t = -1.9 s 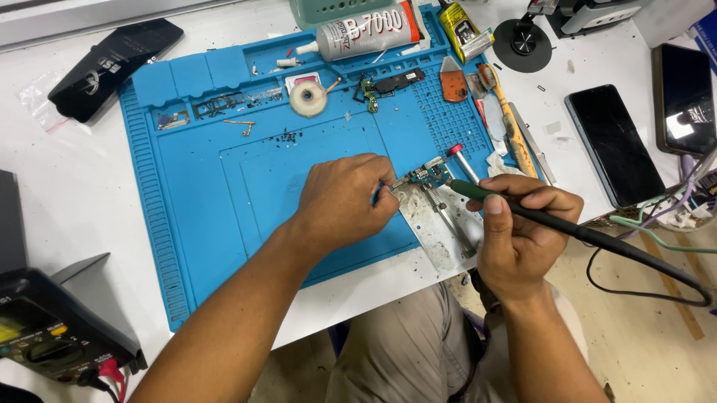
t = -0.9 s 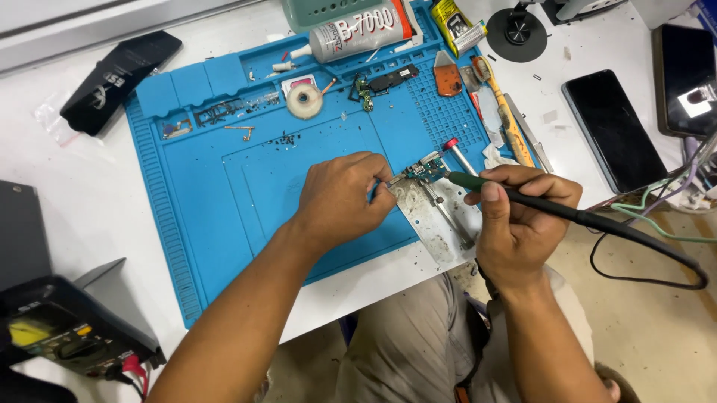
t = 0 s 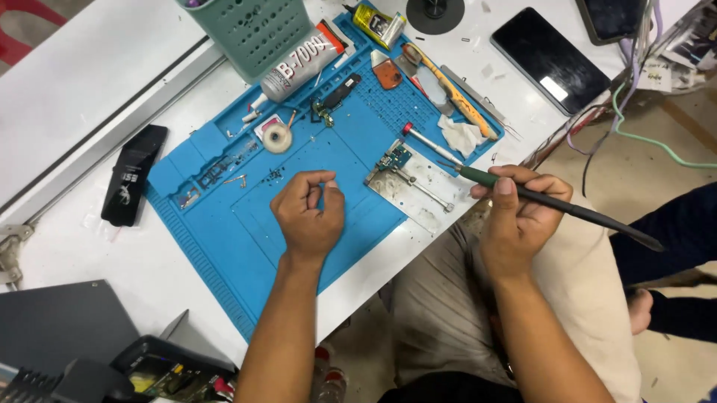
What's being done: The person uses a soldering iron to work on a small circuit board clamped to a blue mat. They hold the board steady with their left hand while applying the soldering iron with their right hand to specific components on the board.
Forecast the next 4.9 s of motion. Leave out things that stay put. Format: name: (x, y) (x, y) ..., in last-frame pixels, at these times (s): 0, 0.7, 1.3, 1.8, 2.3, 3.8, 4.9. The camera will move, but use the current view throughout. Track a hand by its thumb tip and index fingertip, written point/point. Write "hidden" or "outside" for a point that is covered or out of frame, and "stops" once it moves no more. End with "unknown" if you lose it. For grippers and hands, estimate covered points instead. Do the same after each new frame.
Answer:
green and black soldering iron: (531, 195) (523, 212) (528, 192) (517, 153) (483, 159) stops
left hand: (326, 183)/(336, 179) (321, 182)/(325, 180) (320, 171)/(324, 168) (331, 181)/(340, 179) (340, 185)/(349, 183) (340, 186)/(350, 188) (341, 187)/(350, 189)
right hand: (510, 180)/(532, 188) (507, 204)/(514, 196) (498, 188)/(505, 179) (489, 146)/(500, 144) (455, 154)/(470, 153) (444, 156)/(460, 151) (447, 156)/(462, 152)

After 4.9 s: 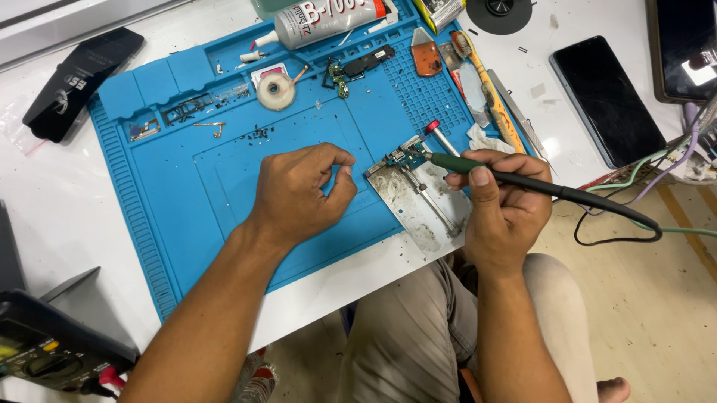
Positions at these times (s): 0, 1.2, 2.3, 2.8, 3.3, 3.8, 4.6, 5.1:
left hand: (341, 166)/(352, 172) (345, 167)/(350, 165) (335, 161)/(345, 163) (355, 176)/(356, 175) (358, 177)/(361, 177) (363, 180)/(361, 178) (362, 179)/(355, 191) (362, 177)/(364, 180)

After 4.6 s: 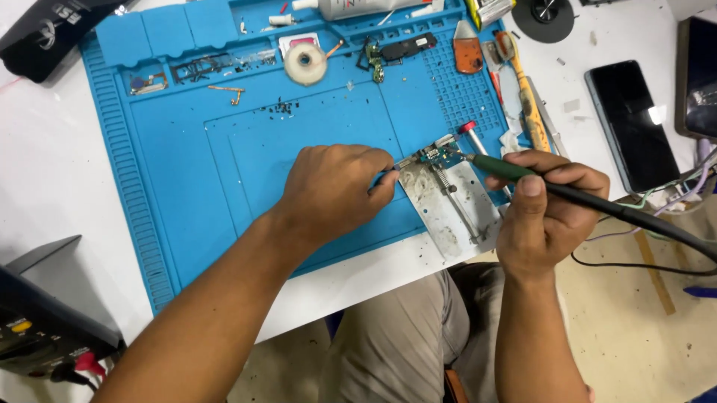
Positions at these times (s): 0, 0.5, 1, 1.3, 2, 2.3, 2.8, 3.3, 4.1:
left hand: (389, 172)/(378, 184) (390, 170)/(389, 173) stops
right hand: (535, 179)/(556, 177) (525, 180)/(548, 180) (523, 179)/(544, 183) (520, 179)/(542, 184) stops

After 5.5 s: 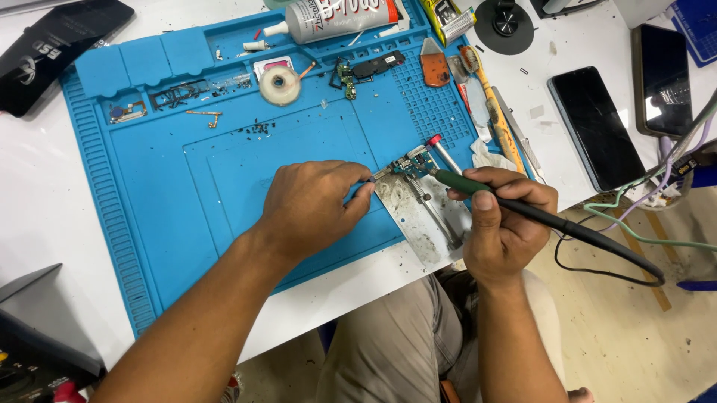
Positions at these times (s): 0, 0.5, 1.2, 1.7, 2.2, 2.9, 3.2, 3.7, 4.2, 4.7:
green and black soldering iron: (516, 206) (517, 206) (520, 206) (519, 207) (519, 207) (519, 206) (523, 209) (524, 211) (529, 216) (533, 214)
right hand: (485, 189)/(503, 192) (485, 189)/(503, 192) (488, 189)/(506, 193) (487, 190)/(505, 193) (486, 189)/(505, 192) (488, 188)/(506, 192) (485, 189)/(503, 193) (490, 193)/(507, 195) (501, 200)/(526, 197) (504, 197)/(527, 197)

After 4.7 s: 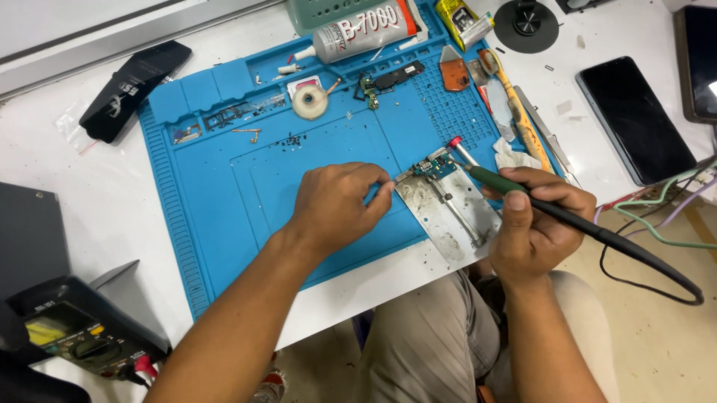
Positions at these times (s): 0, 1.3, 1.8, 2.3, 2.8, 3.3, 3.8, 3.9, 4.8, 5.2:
green and black soldering iron: (549, 208) (540, 213) (537, 216) (536, 217) (535, 219) (536, 217) (537, 218) (538, 219) (532, 228) (531, 229)
right hand: (519, 192)/(543, 192) (502, 193)/(528, 200) (495, 203)/(530, 207) (493, 205)/(529, 210) (493, 206)/(525, 212) (496, 205)/(530, 210) (495, 203)/(530, 210) (495, 205)/(529, 210) (487, 211)/(519, 219) (486, 209)/(519, 219)

